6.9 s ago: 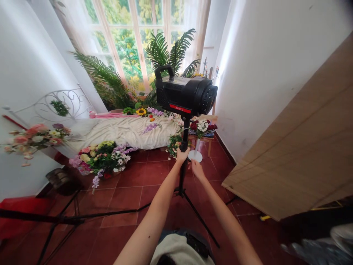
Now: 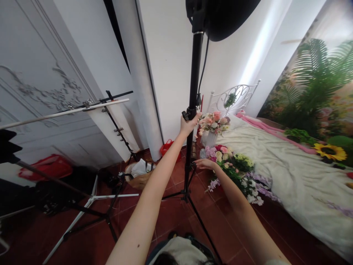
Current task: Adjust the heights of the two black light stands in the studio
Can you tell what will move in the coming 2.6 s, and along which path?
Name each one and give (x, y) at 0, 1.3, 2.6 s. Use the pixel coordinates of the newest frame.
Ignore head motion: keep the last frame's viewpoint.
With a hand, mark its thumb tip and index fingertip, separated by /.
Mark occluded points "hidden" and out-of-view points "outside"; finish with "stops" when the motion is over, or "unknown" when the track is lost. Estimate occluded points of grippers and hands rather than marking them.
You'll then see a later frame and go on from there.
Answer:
black light stand with round lamp head: (192, 107) (190, 142) (189, 146)
left hand: (202, 113)/(198, 116) (195, 150)/(193, 152) (193, 159)/(192, 158)

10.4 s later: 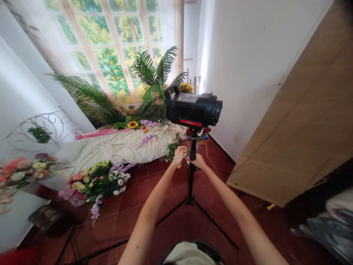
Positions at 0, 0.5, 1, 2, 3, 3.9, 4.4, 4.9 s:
black light stand with red-labelled studio light: (194, 146) (194, 134) (195, 113) (195, 117) stops
left hand: (184, 151)/(185, 148) (199, 159)/(196, 153) (199, 155)/(196, 158) stops
right hand: (187, 159)/(189, 159) (185, 145)/(189, 147) (184, 124)/(189, 127) (200, 169)/(199, 164) (200, 169)/(202, 168) (200, 164)/(199, 171) (197, 168)/(200, 168) (197, 167)/(201, 169)

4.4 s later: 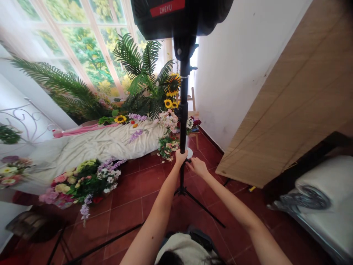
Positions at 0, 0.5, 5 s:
black light stand with round lamp head: (88, 254) (88, 254) outside
left hand: (188, 151)/(187, 153) (189, 151)/(187, 153) outside
right hand: (187, 163)/(190, 163) (187, 162)/(191, 163) outside

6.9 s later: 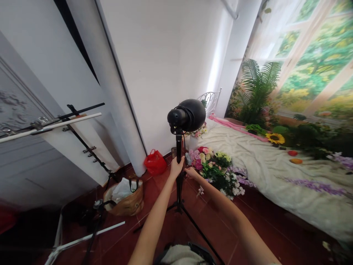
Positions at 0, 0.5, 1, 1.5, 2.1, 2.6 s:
black light stand with round lamp head: (179, 153) (179, 152) (179, 151) (179, 152) (179, 136) (179, 124)
left hand: (184, 157)/(183, 161) (184, 157)/(183, 162) (185, 157)/(183, 161) (171, 163)/(172, 162) (184, 170)/(182, 166) (184, 168)/(182, 171)

